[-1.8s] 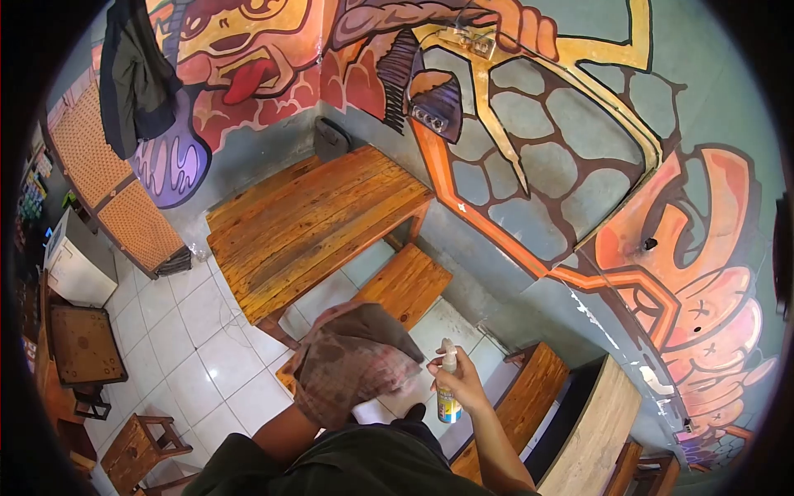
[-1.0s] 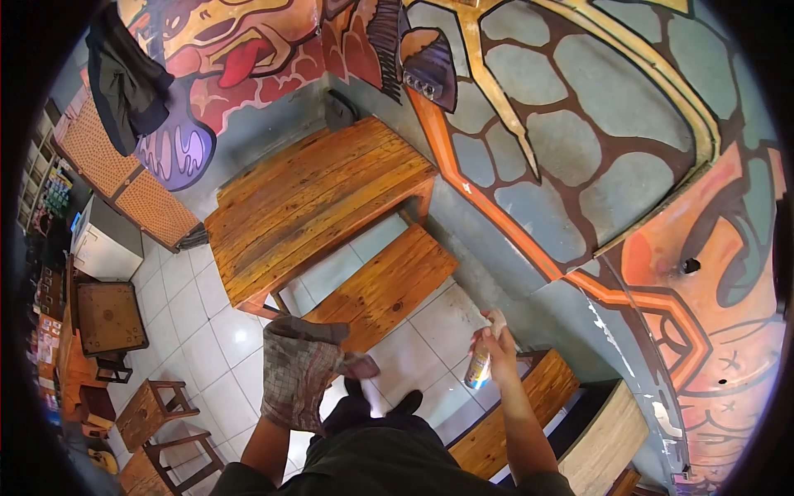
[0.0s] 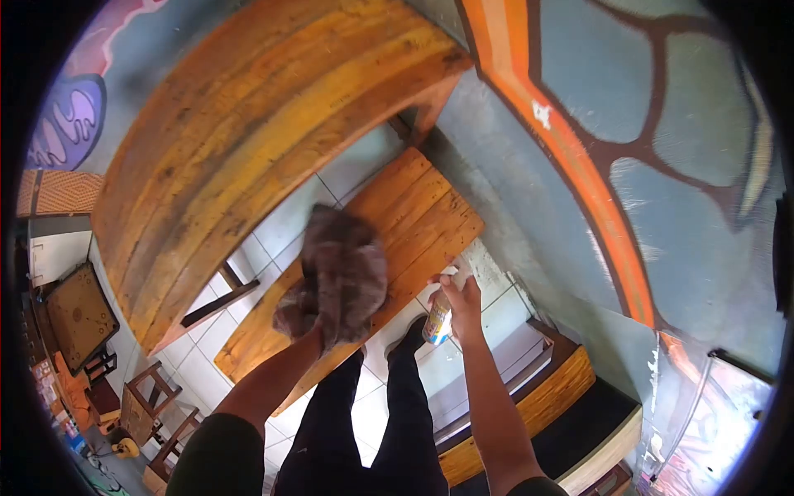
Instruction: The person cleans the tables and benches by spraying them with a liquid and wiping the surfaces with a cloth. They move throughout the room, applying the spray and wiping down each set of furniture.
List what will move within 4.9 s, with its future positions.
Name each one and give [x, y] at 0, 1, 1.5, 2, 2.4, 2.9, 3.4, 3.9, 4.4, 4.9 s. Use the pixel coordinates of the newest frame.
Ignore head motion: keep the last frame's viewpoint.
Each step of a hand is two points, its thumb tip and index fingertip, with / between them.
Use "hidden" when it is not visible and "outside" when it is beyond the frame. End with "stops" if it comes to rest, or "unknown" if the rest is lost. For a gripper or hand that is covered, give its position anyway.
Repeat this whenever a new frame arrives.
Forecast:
grey-pink plaid cloth: [337, 278] [353, 296] [393, 199] [359, 308] [359, 244] [365, 297] [283, 306] [321, 311] [260, 373] [304, 328]
small spray bottle: [443, 310] [462, 289] [455, 312] [453, 290] [446, 317] [454, 319] [403, 326] [378, 387] [327, 388] [381, 405]
left hand: [330, 286]/[353, 275] [383, 319]/[382, 293] [397, 189]/[407, 186] [355, 350]/[368, 329] [359, 247]/[367, 217] [371, 339]/[377, 313] [298, 302]/[288, 279] [323, 330]/[323, 300] [268, 403]/[264, 381] [332, 348]/[315, 319]
right hand: [445, 276]/[449, 261] [454, 272]/[456, 265] [449, 293]/[452, 290] [446, 272]/[449, 266] [441, 299]/[445, 295] [446, 302]/[449, 295] [394, 310]/[396, 301] [375, 372]/[383, 357] [319, 371]/[325, 366] [376, 390]/[383, 377]

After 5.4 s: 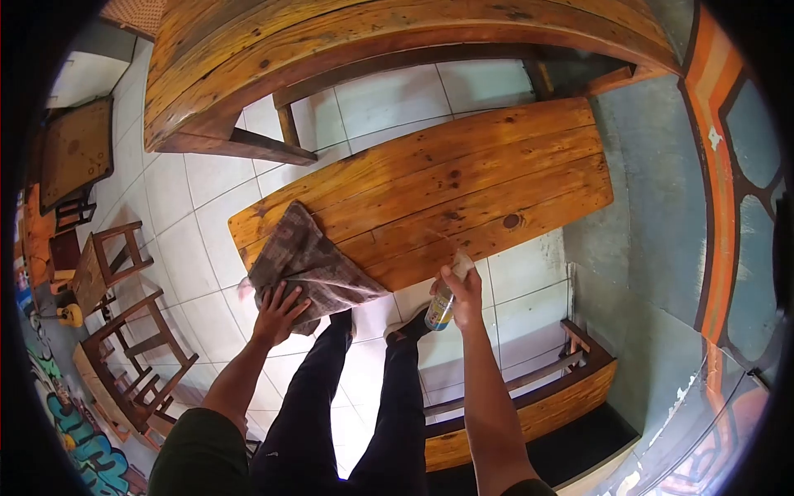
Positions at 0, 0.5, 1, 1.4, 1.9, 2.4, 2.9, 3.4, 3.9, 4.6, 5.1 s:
grey-pink plaid cloth: [306, 270] [376, 243] [548, 196] [571, 184] [465, 153] [529, 138] [479, 135] [306, 218] [500, 260] [88, 452] hidden
small spray bottle: [447, 295] [485, 327] [537, 335] [534, 344] [558, 243] [537, 291] [543, 287] [534, 318] [574, 416] hidden hidden
left hand: [296, 323]/[310, 299] [407, 295]/[418, 248] [556, 225]/[582, 195] [582, 199]/[598, 165] [431, 150]/[406, 133] [549, 146]/[539, 117] [435, 160]/[427, 118] [330, 250]/[294, 206] [511, 272]/[503, 264] unknown
right hand: [449, 267]/[453, 252] [492, 304]/[491, 293] [541, 318]/[541, 308] [538, 328]/[539, 320] [564, 218]/[562, 216] [550, 270]/[549, 267] [553, 264]/[551, 262] [540, 289]/[540, 282] [575, 394]/[585, 371] unknown

